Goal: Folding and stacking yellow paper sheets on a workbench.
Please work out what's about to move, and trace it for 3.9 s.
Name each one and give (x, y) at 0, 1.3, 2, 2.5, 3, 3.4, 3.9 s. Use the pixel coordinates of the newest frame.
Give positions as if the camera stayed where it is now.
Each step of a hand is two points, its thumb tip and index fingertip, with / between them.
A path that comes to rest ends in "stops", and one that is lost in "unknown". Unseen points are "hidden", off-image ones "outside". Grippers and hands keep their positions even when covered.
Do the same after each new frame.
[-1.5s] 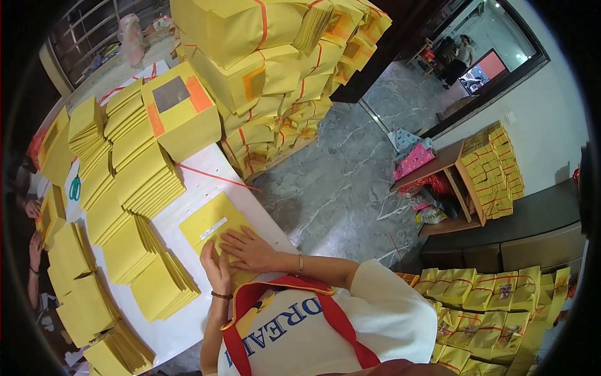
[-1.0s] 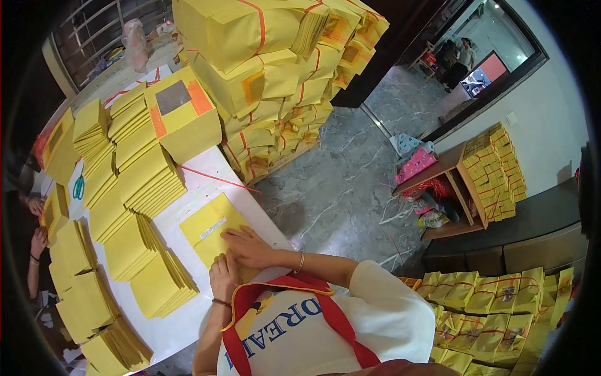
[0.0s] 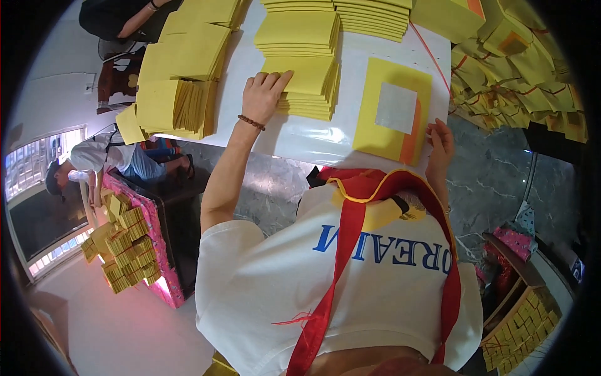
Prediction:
yellow paper sheet with silver foil: (393, 109) (393, 109) (394, 108) (396, 107) (394, 127) (392, 122) (390, 119)
left hand: (279, 88)/(290, 71) (377, 156)/(390, 145) (380, 141)/(380, 141) (383, 141)/(385, 130) (361, 145)/(376, 136) (370, 122)/(364, 115) (370, 112)/(359, 108)
right hand: (435, 130)/(435, 120) (421, 137)/(421, 128) (425, 133)/(421, 125) (415, 143)/(416, 133) (416, 158)/(419, 144) (411, 142)/(415, 130) (412, 131)/(417, 120)

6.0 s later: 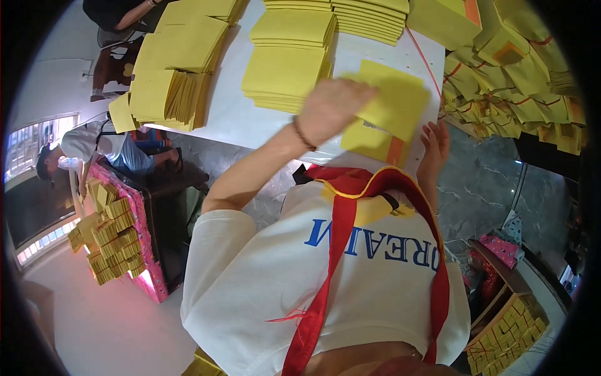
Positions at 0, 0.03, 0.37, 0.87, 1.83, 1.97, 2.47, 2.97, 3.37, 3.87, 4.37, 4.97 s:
yellow paper sheet with silver foil: (390, 99) (365, 93) (288, 74) (283, 74) stops
yellow paper sheet with silver foil: (374, 141) (374, 141) (374, 141) (374, 141) (389, 115) (387, 114) (389, 115) (388, 128) (387, 125) stops
left hand: (354, 113)/(370, 91) (341, 106)/(360, 81) (266, 86)/(282, 68) (271, 101)/(283, 75) (373, 144)/(371, 142) (372, 141)/(371, 140) (368, 132)/(371, 123) (350, 135)/(362, 126) (354, 129)/(350, 125) (358, 121)/(351, 97) (391, 139)/(400, 116) (382, 131)/(391, 112)
right hand: (432, 131)/(439, 120) (432, 134)/(438, 123) (422, 136)/(424, 126) (417, 135)/(418, 126) (401, 139)/(402, 135) (401, 138)/(401, 134) (401, 143)/(402, 135) (406, 154)/(407, 142) (398, 149)/(403, 136) (402, 140)/(407, 130) (400, 139)/(405, 130) (376, 141)/(387, 119)

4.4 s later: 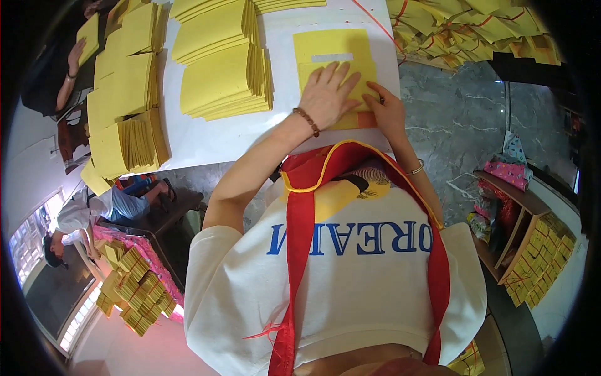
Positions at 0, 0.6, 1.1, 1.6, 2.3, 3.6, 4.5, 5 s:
yellow paper sheet with silver foil: (338, 87) (339, 94) (340, 92) (347, 73) (228, 74) (208, 76) stops
yellow paper sheet with silver foil: (332, 50) (332, 50) (332, 50) (332, 50) (332, 50) (345, 77) (350, 77) (380, 72)
left hand: (354, 101)/(356, 74) (343, 95)/(346, 73) (339, 118)/(341, 87) (320, 86)/(329, 61) (217, 98)/(227, 71) (309, 95)/(307, 72) (318, 106)/(337, 93) (318, 90)/(338, 66)
right hand: (365, 97)/(369, 85) (339, 108)/(343, 81) (347, 102)/(349, 77) (401, 83)/(403, 70) (378, 87)/(376, 77) (374, 89)/(385, 69) (398, 80)/(389, 75) (405, 93)/(396, 65)

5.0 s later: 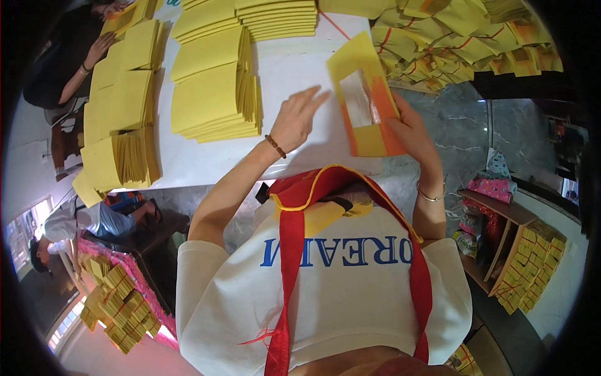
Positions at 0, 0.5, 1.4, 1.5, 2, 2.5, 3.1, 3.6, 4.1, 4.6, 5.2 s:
yellow paper sheet with silver foil: (364, 99) (359, 104) (348, 87) (343, 88) (346, 103) (333, 114) (333, 104) (330, 102) (330, 101) (328, 101) (324, 96)
left hand: (306, 116)/(326, 93) (331, 72)/(340, 51) (317, 100)/(319, 79) (317, 100)/(319, 79) (322, 114)/(338, 102) (314, 139)/(319, 126) (310, 105)/(303, 107) (303, 110)/(289, 82) (298, 108)/(289, 80) (300, 105)/(301, 90) (344, 119)/(345, 89)
right hand: (387, 118)/(380, 92) (372, 123)/(371, 97) (372, 107)/(375, 85) (366, 103)/(371, 85) (367, 108)/(364, 96) (367, 141)/(361, 127) (357, 116)/(360, 100) (354, 114)/(356, 100) (353, 115)/(357, 97) stops

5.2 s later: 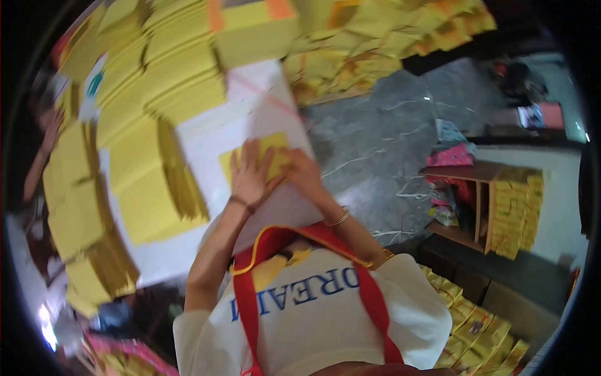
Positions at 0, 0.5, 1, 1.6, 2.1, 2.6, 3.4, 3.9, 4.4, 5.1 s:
left hand: (282, 176)/(272, 147) (269, 175)/(266, 151) (246, 166)/(241, 146) unknown
right hand: (285, 168)/(283, 150) (263, 185)/(263, 160) (252, 191)/(252, 167) (252, 191)/(252, 166) (251, 192)/(252, 167) (252, 193)/(253, 168) (253, 193)/(253, 168) (254, 191)/(252, 170) (257, 185)/(253, 164) (291, 159)/(289, 148)

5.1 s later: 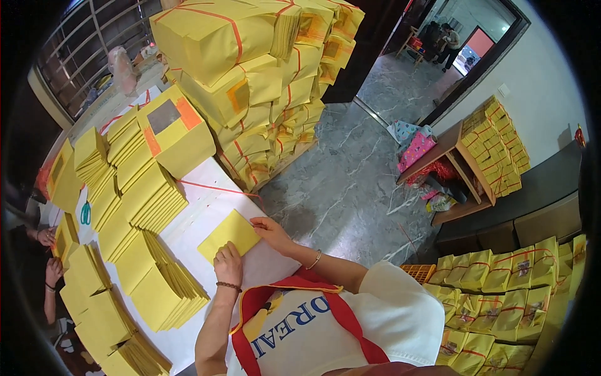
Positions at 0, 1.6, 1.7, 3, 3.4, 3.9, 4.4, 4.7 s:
yellow paper sheet with silver foil: (230, 239) (235, 237) (235, 237) (205, 254) (141, 292) (168, 288) (170, 287) (169, 296)
left hand: (230, 253)/(227, 244) (218, 252)/(216, 240) (217, 252)/(216, 241) (192, 274)/(184, 264) (132, 308)/(122, 303) (161, 303)/(152, 297) (165, 300)/(163, 296) (167, 317)/(168, 303)
right hand: (255, 229)/(250, 221) (253, 226)/(241, 225) (252, 227)/(240, 226) (248, 227)/(226, 232) (197, 258)/(193, 256) (180, 287)/(178, 267) (186, 290)/(179, 268) (187, 298)/(174, 275)

